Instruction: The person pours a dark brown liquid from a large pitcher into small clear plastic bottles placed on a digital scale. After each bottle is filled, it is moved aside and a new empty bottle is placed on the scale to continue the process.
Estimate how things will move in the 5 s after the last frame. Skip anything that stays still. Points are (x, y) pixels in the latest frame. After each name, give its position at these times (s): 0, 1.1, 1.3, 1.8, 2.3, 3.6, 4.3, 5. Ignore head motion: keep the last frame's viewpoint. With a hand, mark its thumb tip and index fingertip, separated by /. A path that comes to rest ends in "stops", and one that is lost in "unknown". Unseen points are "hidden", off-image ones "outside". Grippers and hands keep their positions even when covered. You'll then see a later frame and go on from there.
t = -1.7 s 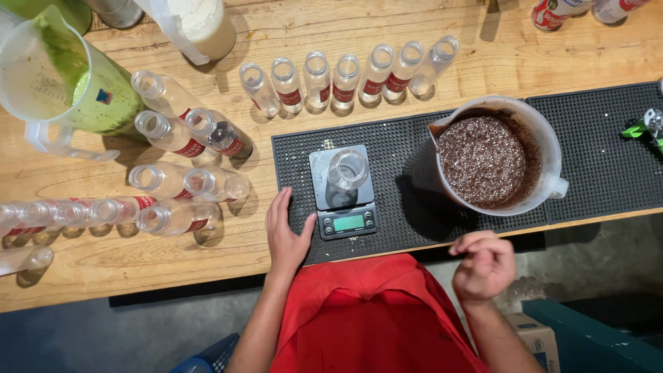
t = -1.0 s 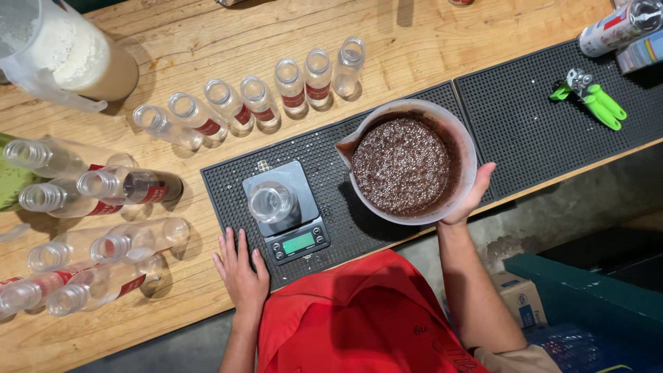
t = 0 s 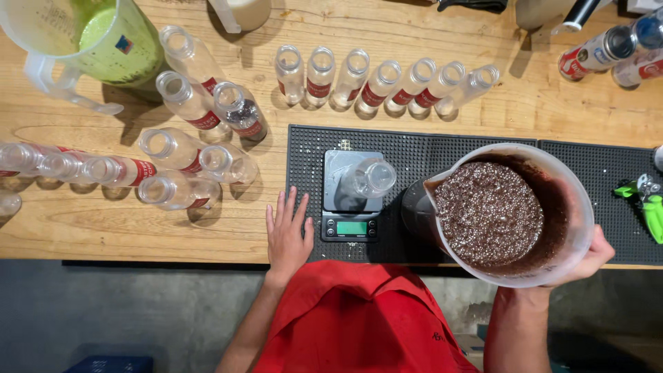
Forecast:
large clear pitcher of dark brown liquid: (506, 214) (486, 201) (483, 198) stops
right hand: (598, 232)/(577, 242) (592, 216)/(583, 239) (585, 215)/(578, 235) (582, 210)/(554, 180) (587, 205)/(552, 170) (593, 200)/(550, 160) (594, 201)/(551, 159) (585, 193)/(552, 183)

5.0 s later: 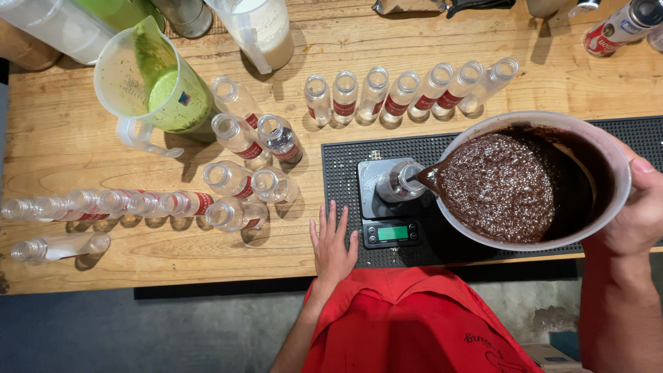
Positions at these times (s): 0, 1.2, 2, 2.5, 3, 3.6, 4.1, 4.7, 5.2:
right hand: (633, 167)/(595, 162) (641, 165)/(582, 133) stops

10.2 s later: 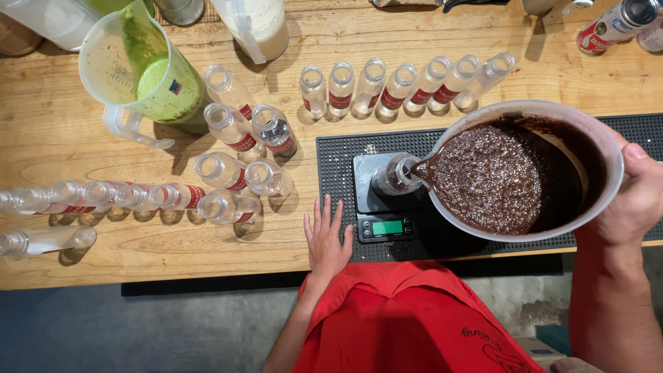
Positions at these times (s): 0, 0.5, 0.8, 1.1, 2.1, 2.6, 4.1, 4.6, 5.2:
large clear pitcher of dark brown liquid: (518, 173) (518, 173) (519, 173) (518, 174) (517, 173) (516, 172) (518, 179) (528, 175) (537, 177)
right hand: (630, 156)/(573, 125) (630, 157)/(576, 127) (631, 157)/(577, 126) (634, 157)/(579, 127) (635, 157)/(577, 128) (633, 157)/(580, 132) (626, 174)/(607, 193) (624, 190)/(609, 205) (623, 199)/(606, 202)

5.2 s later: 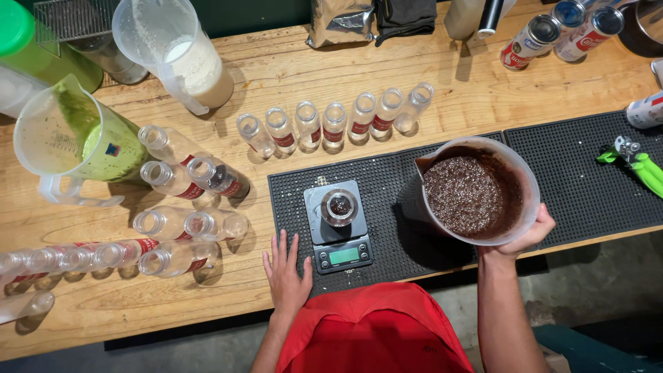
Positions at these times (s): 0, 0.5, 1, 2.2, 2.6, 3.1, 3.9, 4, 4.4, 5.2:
small clear plastic bottle with red label: (338, 208) (338, 208) (340, 207) (208, 130) (216, 137) (213, 136) stops
small clear plastic bottle with red label: (174, 149) (174, 149) (174, 149) (174, 149) (169, 146) (162, 140) (273, 181) (308, 191) (334, 207) (333, 208)
left hand: (308, 265)/(298, 241) (308, 262)/(295, 240) (312, 260)/(304, 236) (156, 150)/(147, 121) (179, 152)/(175, 129) (153, 149)/(147, 128) (276, 203)/(260, 158) (311, 213)/(300, 173) (341, 227)/(328, 191) (309, 262)/(301, 241)
right hand: (540, 210)/(526, 215) (496, 267)/(508, 254) (335, 226)/(334, 193) (183, 132)/(169, 101) (197, 143)/(187, 120) (168, 149)/(157, 126) (282, 204)/(279, 152) (317, 211)/(318, 167) (338, 227)/(345, 189) (360, 278)/(368, 240)

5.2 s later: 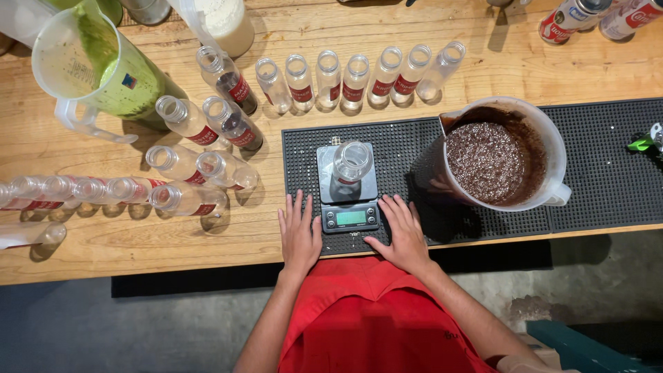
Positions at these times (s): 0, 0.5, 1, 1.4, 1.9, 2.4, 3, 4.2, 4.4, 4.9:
large clear pitcher of dark brown liquid: (495, 155) (495, 155) (483, 165) (476, 169) (497, 179) (469, 186) (470, 179) (457, 163) stops
left hand: (318, 223)/(312, 202) (310, 225)/(312, 203) (308, 223)/(311, 205) stops
right hand: (367, 244)/(380, 206) (475, 235)/(494, 221) (585, 194)/(545, 146) (554, 190)/(540, 194) (579, 195)/(563, 211) (551, 199)/(543, 217) (564, 185)/(537, 179) (543, 147)/(507, 116) stops

